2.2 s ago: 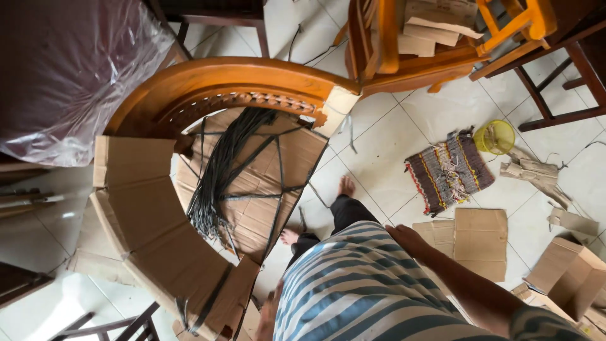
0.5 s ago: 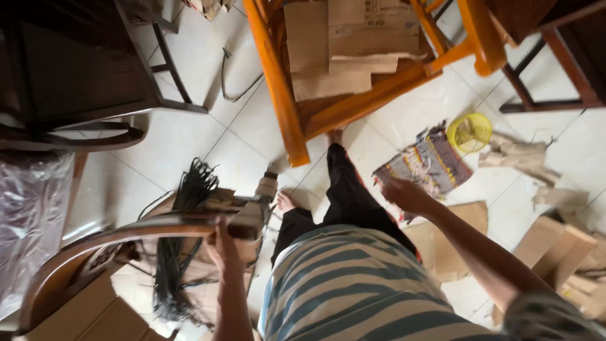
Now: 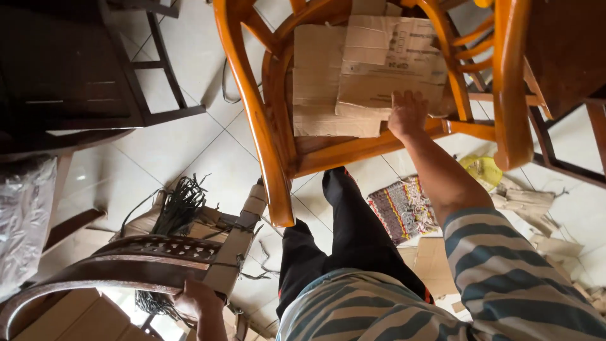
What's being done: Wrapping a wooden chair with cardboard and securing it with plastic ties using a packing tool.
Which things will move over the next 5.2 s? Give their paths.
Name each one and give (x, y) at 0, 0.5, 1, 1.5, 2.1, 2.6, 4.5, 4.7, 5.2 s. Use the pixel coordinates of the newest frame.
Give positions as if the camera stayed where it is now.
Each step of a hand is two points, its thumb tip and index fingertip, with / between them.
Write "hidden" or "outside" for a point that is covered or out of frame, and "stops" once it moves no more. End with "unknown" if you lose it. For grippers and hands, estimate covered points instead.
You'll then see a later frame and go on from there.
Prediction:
creased brown cardboard sheet: (390, 66) (391, 64) (384, 90) (168, 277) outside (126, 275) (65, 326) (85, 335) outside
left hand: (186, 273)/(186, 282) (189, 275)/(182, 279) (191, 284)/(183, 287) outside outside (134, 324)/(105, 327) outside outside outside
right hand: (394, 114)/(396, 100) (434, 91)/(431, 92) (502, 202)/(497, 201) outside outside (159, 253)/(163, 253) outside outside outside

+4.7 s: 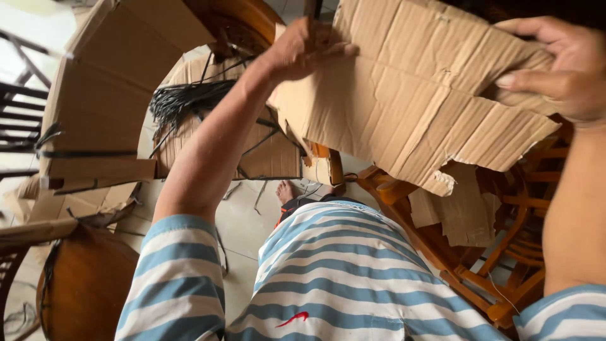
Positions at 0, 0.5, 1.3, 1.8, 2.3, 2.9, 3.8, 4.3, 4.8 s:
creased brown cardboard sheet: (407, 95) (378, 62) (291, 91) (298, 89) (298, 92) (299, 91) (298, 88) stops
left hand: (353, 49)/(326, 44) (348, 76)/(349, 65) (332, 108)/(297, 101) (335, 119)/(297, 108) (335, 116)/(306, 117) (316, 122)/(311, 119) (291, 91)/(268, 99) (296, 35)/(284, 31) (256, 76)/(256, 97)
right hand: (500, 79)/(502, 26) (478, 108)/(496, 53) (339, 130)/(350, 115) (319, 150)/(336, 131) (321, 151)/(338, 125) (322, 146)/(337, 127) (326, 145)/(337, 130) (320, 143)/(336, 130) (321, 144)/(340, 128)

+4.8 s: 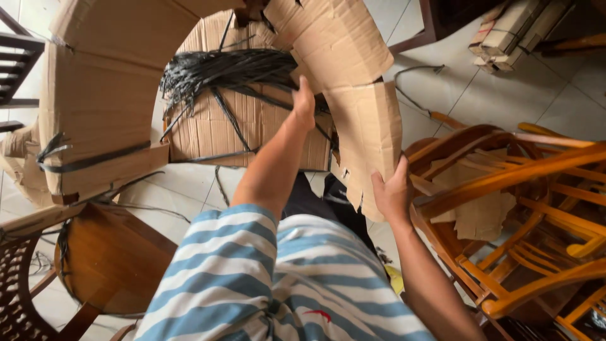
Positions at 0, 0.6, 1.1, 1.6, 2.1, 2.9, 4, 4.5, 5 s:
creased brown cardboard sheet: (352, 90) (335, 91) (350, 90) (333, 88) (341, 88) (338, 88) (355, 96) (369, 90) (360, 91)
left hand: (303, 74)/(294, 90) (272, 75)/(287, 97) (301, 70)/(298, 69) (248, 39)/(268, 54) (257, 26)/(267, 45) (243, 27)/(258, 34) (286, 55)/(308, 66) (350, 84)/(332, 79) (398, 136)/(356, 101)

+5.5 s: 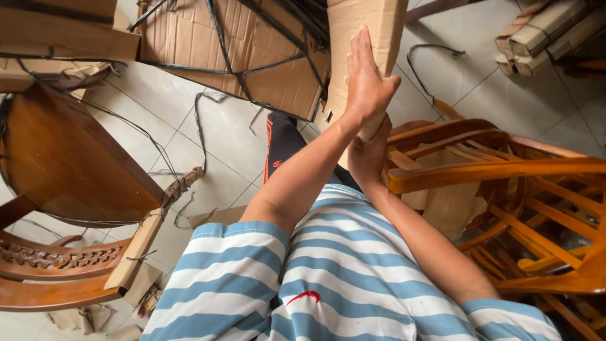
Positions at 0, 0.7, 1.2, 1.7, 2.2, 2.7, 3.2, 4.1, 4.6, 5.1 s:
creased brown cardboard sheet: (374, 33) (359, 23) (353, 10) (358, 11) (362, 17) (360, 34) (368, 45) (373, 40) (314, 42) (319, 43)
single black plastic tie: hidden hidden hidden outside (286, 72) (272, 87) (320, 95) hidden hidden (339, 107)
left hand: (395, 79)/(361, 27) (271, 36)/(273, 37) outside (246, 5)/(248, 8) (273, 102)/(275, 99) (273, 119)/(274, 116) (317, 107)/(321, 104) (333, 90)/(332, 94) (340, 90)/(335, 94) (341, 93)/(330, 97)
right hand: (355, 130)/(381, 111) (352, 138)/(375, 128) (346, 132)/(368, 127) (352, 135)/(373, 128) (355, 133)/(375, 119) (357, 134)/(376, 120) (358, 133)/(379, 120) (356, 136)/(376, 122) (370, 112)/(358, 111) (345, 90)/(340, 90)

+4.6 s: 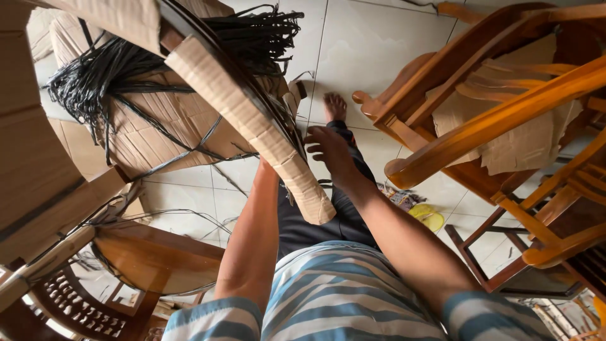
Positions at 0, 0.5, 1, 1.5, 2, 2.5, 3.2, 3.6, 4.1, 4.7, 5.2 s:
creased brown cardboard sheet: (223, 90) (226, 88) (241, 60) (214, 70) (212, 80) (234, 103) stops
single black plastic tie: hidden (292, 131) (331, 134) (309, 168) (266, 187) (270, 197) (302, 187) (318, 173) (270, 200) (315, 185) (311, 194)
left hand: (280, 117)/(282, 119) (280, 122)/(278, 126) (260, 129)/(269, 138) (255, 164)/(265, 162) (310, 192)/(301, 177) (336, 207)/(318, 185) (317, 194)/(313, 194) (317, 193)/(316, 200) (331, 194)/(324, 195) (325, 197)/(317, 200) (308, 182)/(304, 184)
right hand: (314, 131)/(307, 130) (288, 109)/(285, 110) (327, 134)/(320, 146) (287, 170)/(303, 159) (311, 183)/(307, 159) (304, 191)/(310, 196) (309, 189)/(315, 197) (341, 161)/(329, 160) (310, 188)/(294, 179) (326, 174)/(323, 174) (314, 202)/(303, 193)

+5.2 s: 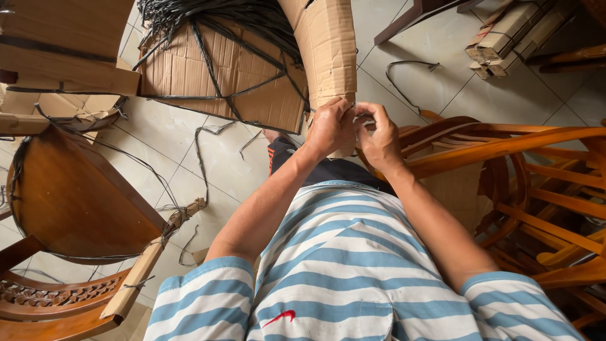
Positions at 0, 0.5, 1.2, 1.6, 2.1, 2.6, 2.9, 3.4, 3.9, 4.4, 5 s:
single black plastic tie: (356, 118) (355, 114) (352, 119) (341, 119) (358, 118) (356, 115) (352, 116) (350, 114) (348, 114) (348, 115) (342, 112)
left hand: (356, 111)/(349, 115) (354, 104)/(351, 107) (356, 125)/(347, 121) (329, 121)/(325, 126) (355, 120)/(354, 116) (353, 123)/(353, 119) (349, 114)/(348, 111) (348, 118)/(342, 98) (347, 120)/(345, 94) (345, 118)/(344, 108) (345, 121)/(344, 121)
right hand: (358, 122)/(358, 107) (355, 117)/(361, 110) (358, 118)/(355, 124) (366, 118)/(368, 123) (371, 117)/(371, 127) (358, 110)/(354, 108) (356, 111)/(354, 114) (354, 111)/(357, 114) (354, 114)/(352, 111) (353, 120)/(350, 117) (352, 116)/(351, 117)

